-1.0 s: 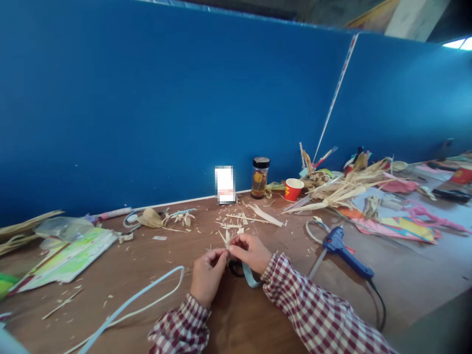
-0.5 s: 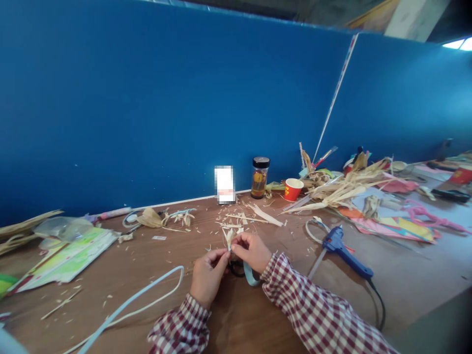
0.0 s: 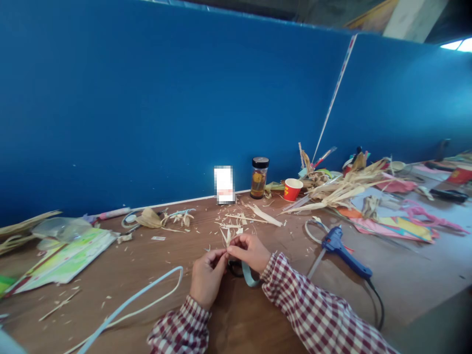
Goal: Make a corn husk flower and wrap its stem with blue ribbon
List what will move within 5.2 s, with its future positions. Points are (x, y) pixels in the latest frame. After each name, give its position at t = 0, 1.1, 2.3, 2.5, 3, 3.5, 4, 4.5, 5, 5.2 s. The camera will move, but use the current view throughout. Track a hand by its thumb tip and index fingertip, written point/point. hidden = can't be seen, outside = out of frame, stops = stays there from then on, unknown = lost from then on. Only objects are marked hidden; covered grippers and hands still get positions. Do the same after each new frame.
right hand: (228, 248)/(229, 247) (231, 242)/(229, 231) (231, 243)/(232, 234) (230, 247)/(230, 238) (230, 247)/(231, 234) (229, 251)/(232, 231) (230, 252)/(234, 233) (227, 251)/(230, 232) (230, 251)/(234, 234) (231, 247)/(236, 231)

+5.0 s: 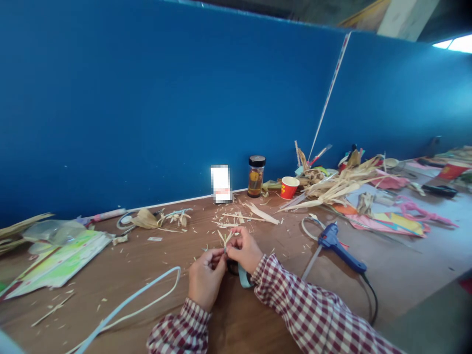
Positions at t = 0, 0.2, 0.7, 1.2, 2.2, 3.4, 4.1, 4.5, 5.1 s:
corn husk flower: (225, 242) (227, 240) (224, 241) (217, 241) (220, 241) (202, 239) (206, 241) (207, 241) (214, 243)
light blue ribbon: (243, 277) (244, 272) (244, 275) (242, 271) (241, 270) (236, 238) (242, 242) (242, 241) (254, 237)
black-handled scissors: (232, 267) (232, 267) (232, 267) (232, 267) (232, 267) (232, 267) (224, 266) (248, 261) (283, 254)
left hand: (229, 255)/(227, 251) (221, 248)/(221, 244) (226, 253)/(227, 254) (223, 249)/(223, 254) (223, 250)/(224, 248) (207, 245)/(208, 248) (209, 247)/(209, 247) (209, 247)/(209, 249) (217, 251)/(218, 252)
right hand: (227, 250)/(231, 233) (228, 246)/(234, 230) (227, 248)/(232, 230) (225, 249)/(228, 229) (227, 250)/(231, 230) (263, 223)/(264, 224) (239, 268)/(238, 262) unknown

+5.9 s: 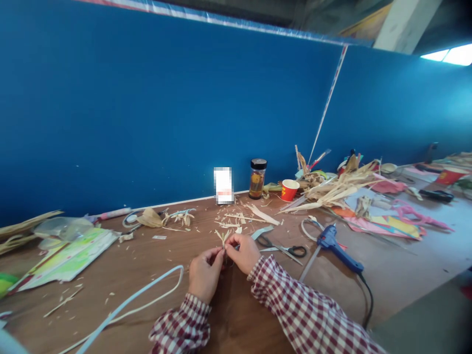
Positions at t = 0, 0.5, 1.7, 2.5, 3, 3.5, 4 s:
corn husk flower: (223, 240) (222, 241) (220, 254) (223, 254) stops
light blue ribbon: (258, 233) (258, 233) (258, 233) (235, 259) stops
left hand: (224, 250)/(225, 249) (225, 253)/(226, 253) (216, 267)/(219, 266) (223, 274)/(228, 267) (223, 257)/(221, 246) (223, 252)/(225, 251) (216, 248)/(219, 250)
right hand: (227, 245)/(226, 249) (226, 246)/(226, 249) (226, 258)/(225, 254) (232, 243)/(232, 243) (228, 244)/(233, 246) (226, 247)/(230, 250) (228, 242)/(233, 246)

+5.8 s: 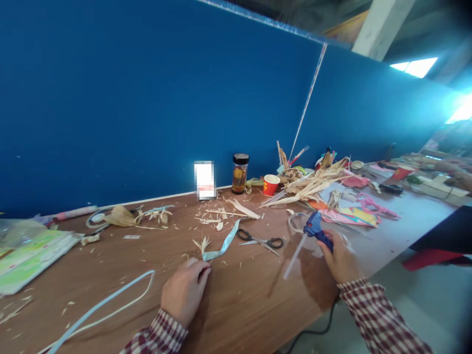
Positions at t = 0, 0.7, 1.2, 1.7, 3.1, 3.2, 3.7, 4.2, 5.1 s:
blue hot glue gun: (316, 229) (339, 217) (261, 236) (234, 245) (226, 254) stops
left hand: (206, 268)/(210, 269) (206, 268)/(209, 270) (205, 273)/(207, 274) (206, 274)/(211, 272) (207, 280)/(209, 275) stops
right hand: (319, 240)/(321, 232) (339, 230)/(333, 224) (263, 252)/(262, 253) (238, 258)/(242, 271) (234, 257)/(237, 275) stops

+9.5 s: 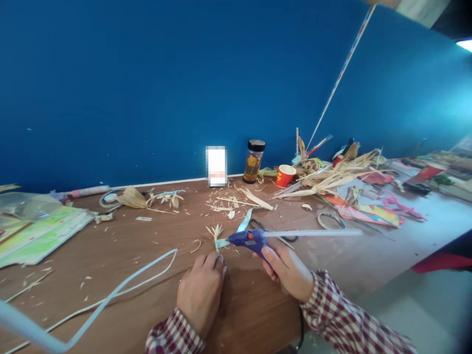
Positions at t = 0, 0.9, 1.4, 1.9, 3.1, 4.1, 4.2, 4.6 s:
corn husk flower: (215, 236) (214, 237) (215, 237) (217, 232) (207, 229) (202, 223) (201, 222) (209, 227)
light blue ribbon: (244, 222) (244, 222) (224, 242) (225, 237) (223, 230) (231, 224) (220, 226) (229, 229)
blue hot glue gun: (251, 241) (337, 228) (343, 232) stops
left hand: (220, 266)/(222, 261) (221, 265)/(222, 259) (222, 265)/(225, 262) (214, 233)/(212, 231) (210, 229)/(205, 227) (205, 226)/(199, 225) (204, 225)/(197, 224) (211, 230)/(205, 228)
right hand: (265, 247)/(261, 261) (344, 239)/(345, 231) (228, 236)/(225, 235) (227, 232)/(223, 236) (233, 221)/(229, 222) (217, 237)/(222, 240) (226, 229)/(228, 233) (241, 218)/(238, 205)

